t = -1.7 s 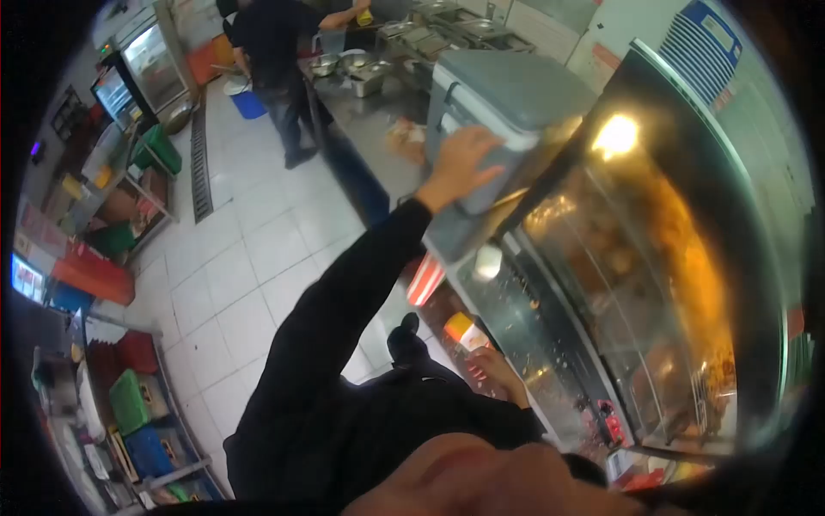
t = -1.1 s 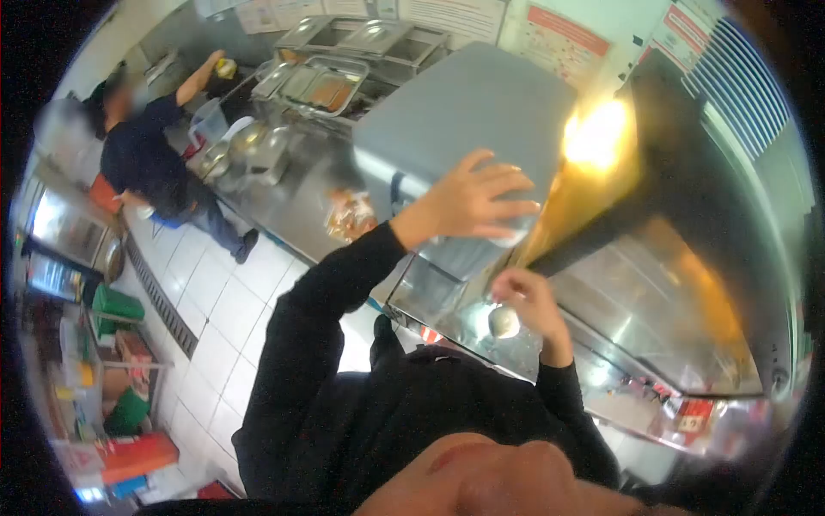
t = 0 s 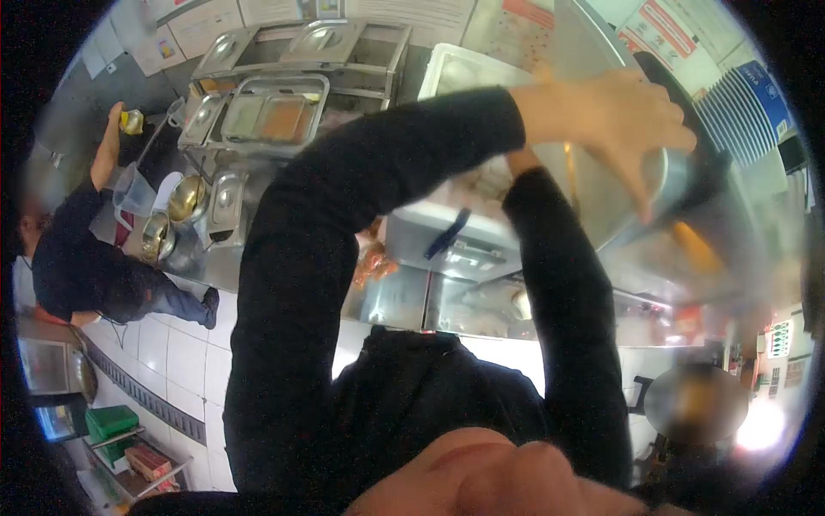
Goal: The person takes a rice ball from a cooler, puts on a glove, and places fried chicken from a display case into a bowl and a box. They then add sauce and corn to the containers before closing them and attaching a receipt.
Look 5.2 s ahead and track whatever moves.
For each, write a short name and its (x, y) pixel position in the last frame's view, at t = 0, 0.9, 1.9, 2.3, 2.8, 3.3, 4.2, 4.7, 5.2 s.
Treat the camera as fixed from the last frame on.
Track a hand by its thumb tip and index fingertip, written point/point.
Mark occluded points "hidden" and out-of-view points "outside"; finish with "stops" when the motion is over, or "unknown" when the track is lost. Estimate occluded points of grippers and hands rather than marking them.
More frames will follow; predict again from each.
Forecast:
gray cooler lid: (619, 129) (528, 136) (534, 213) stops
wrapped white rice ball: hidden (505, 348) (651, 421) (689, 371) (711, 337) (693, 328) hidden hidden hidden
left hand: (642, 213)/(673, 153) (514, 209)/(528, 137) (635, 360)/(637, 354) (665, 323)/(665, 320) (701, 334)/(702, 331) (697, 330)/(697, 328) (710, 317)/(711, 312) (700, 313)/(701, 309) (687, 330)/(688, 317)
right hand: (478, 118)/(487, 105) (520, 372)/(477, 329) (645, 429)/(653, 411) (694, 371)/(690, 361) (710, 336)/(712, 333) (694, 310)/(696, 303) (719, 314)/(721, 313) (707, 329)/(710, 329) (692, 335)/(694, 333)

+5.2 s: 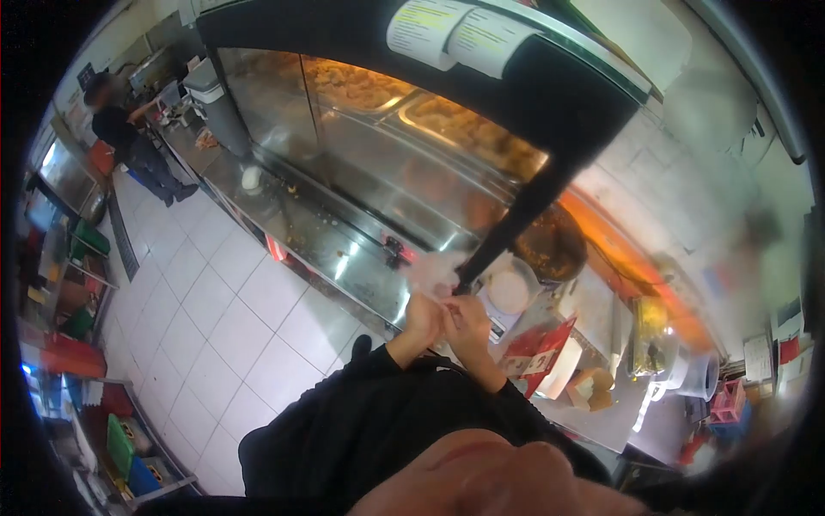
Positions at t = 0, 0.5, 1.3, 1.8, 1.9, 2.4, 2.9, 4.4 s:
brown paper bowl: (592, 388) (592, 388) (588, 386) (616, 370) (630, 349) (516, 277) stops
sliding glass door: (419, 161) (419, 161) (419, 161) (419, 161) (419, 161) (419, 161) (419, 161) (316, 133)
left hand: (411, 272)/(441, 263) (320, 222)/(338, 206) (288, 230)/(307, 228) (286, 247)/(305, 236) (284, 251)/(300, 241) (289, 243)/(306, 240) (289, 248)/(304, 249) (399, 151)/(413, 141)
right hand: (447, 310)/(448, 302) (323, 257)/(323, 252) (595, 391)/(598, 402) (608, 389)/(608, 388) (619, 375)/(619, 372) (526, 295)/(526, 295) (481, 334)/(490, 324) (342, 225)/(335, 213)

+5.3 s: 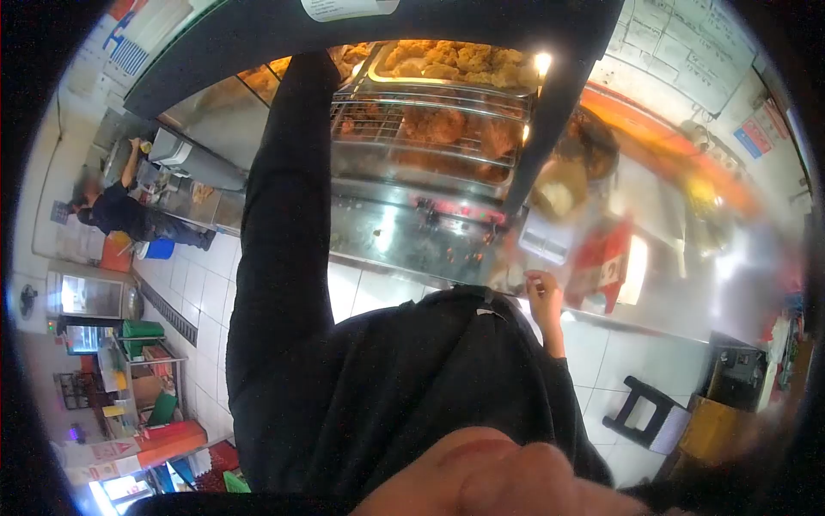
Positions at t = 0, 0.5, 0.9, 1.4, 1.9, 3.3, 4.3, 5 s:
handful of fried chicken bites: hidden hidden hidden hidden hidden (402, 125) (555, 183) (580, 215)
left hand: (347, 20)/(336, 5) (337, 22)/(328, 7) (332, 25)/(324, 12) (327, 29)/(322, 17) (340, 23)/(337, 11) (398, 122)/(403, 107) (556, 185)/(557, 186) (584, 196)/(587, 183)
right hand: (531, 283)/(529, 274) (524, 287)/(523, 279) (524, 286)/(522, 279) (520, 285)/(518, 278) (523, 293)/(521, 286) (549, 302)/(547, 296) (562, 315)/(560, 305) (560, 296)/(561, 287)

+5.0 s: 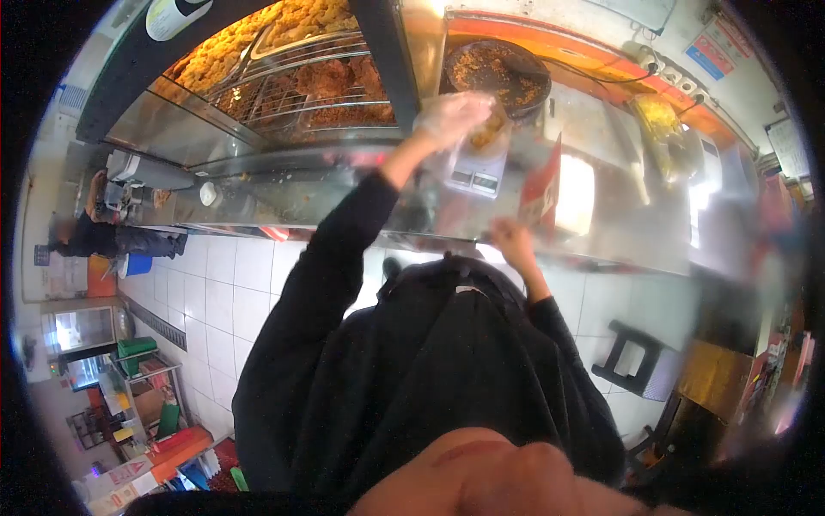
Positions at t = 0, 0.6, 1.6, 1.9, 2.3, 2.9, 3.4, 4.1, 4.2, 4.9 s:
brown paper bowl: (485, 130) (470, 119) (645, 221) (637, 216) stops
sliding glass door: (187, 126) (187, 126) (187, 126) (187, 126) (181, 119) (217, 106) (192, 112) (141, 146) stops
sliding glass door: (155, 126) (155, 126) (155, 126) (155, 126) (155, 126) (155, 126) (155, 126) (179, 134) (180, 133) (241, 93)
handful of fried chicken bites: (485, 135) (464, 127) hidden hidden hidden hidden hidden hidden hidden hidden
left hand: (484, 114)/(488, 102) (373, 234)/(377, 229) (400, 200)/(403, 192) (359, 196)/(366, 191) (264, 205)/(268, 202) (222, 206)/(225, 205) (219, 194)/(219, 192) (181, 192)/(186, 189) (178, 187)/(180, 185) (182, 116)/(182, 120)
right hand: (492, 230)/(493, 222) (500, 122)/(501, 113) (646, 229)/(646, 237) (589, 163)/(611, 166) (232, 136)/(226, 129) (268, 117)/(267, 122) (218, 120)/(208, 119) (176, 156)/(157, 164) (182, 153)/(161, 161) (249, 123)/(228, 126)

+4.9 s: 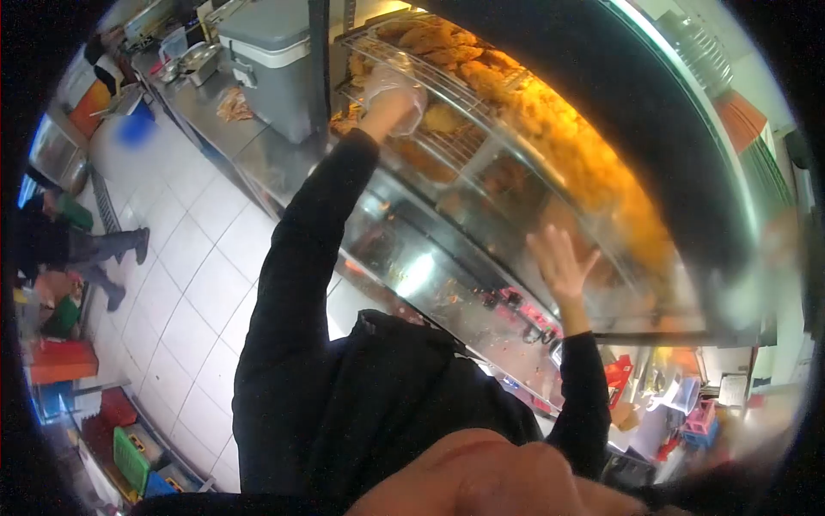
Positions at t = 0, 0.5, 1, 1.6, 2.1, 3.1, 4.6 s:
sliding glass door: (535, 187) (539, 187) (503, 169) (424, 124) (424, 124) hidden hidden
fried chicken fillet: hidden hidden (315, 155) (393, 283) (558, 389) (621, 279) (615, 276)
dark stone pestle: hidden hidden hidden hidden (670, 350) (637, 287) (626, 278)
left hand: (416, 90)/(402, 88) (419, 87)/(407, 71) (300, 144)/(331, 130) (400, 278)/(421, 279) (586, 399)/(584, 399) (641, 296)/(637, 277) (627, 301)/(623, 292)
right hand: (542, 248)/(533, 233) (543, 244)/(535, 230) (523, 217)/(503, 195) (465, 238)/(461, 226) (637, 423)/(640, 417) (622, 295)/(630, 291) (617, 271)/(618, 271)

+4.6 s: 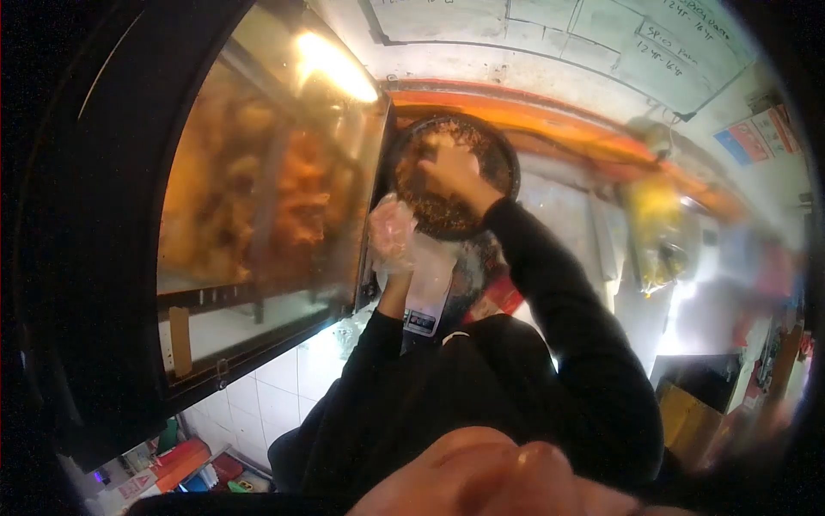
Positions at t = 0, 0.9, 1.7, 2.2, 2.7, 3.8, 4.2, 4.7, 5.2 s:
brown paper bowl: (579, 360) (579, 360) (594, 351) stops
fried chicken fillet: (432, 165) (447, 165) (444, 178) (447, 180) (413, 161) (527, 302) stops
dark stone pestle: (445, 157) (496, 167) (504, 176) stops
left hand: (398, 219)/(390, 207) (453, 200)/(463, 134) (471, 196)/(466, 172) (467, 193)/(467, 180) (411, 140)/(414, 145) (453, 183)/(449, 175) (468, 190)/(465, 183) (558, 326)/(565, 304) (580, 394)/(581, 369)
right hand: (420, 159)/(443, 149) (490, 179)/(509, 166) (572, 338)/(580, 320) (526, 398)/(527, 387) (527, 410)/(531, 406) (553, 399)/(552, 392) (555, 413)/(556, 409) (581, 419)/(581, 403) (598, 365)/(608, 355)

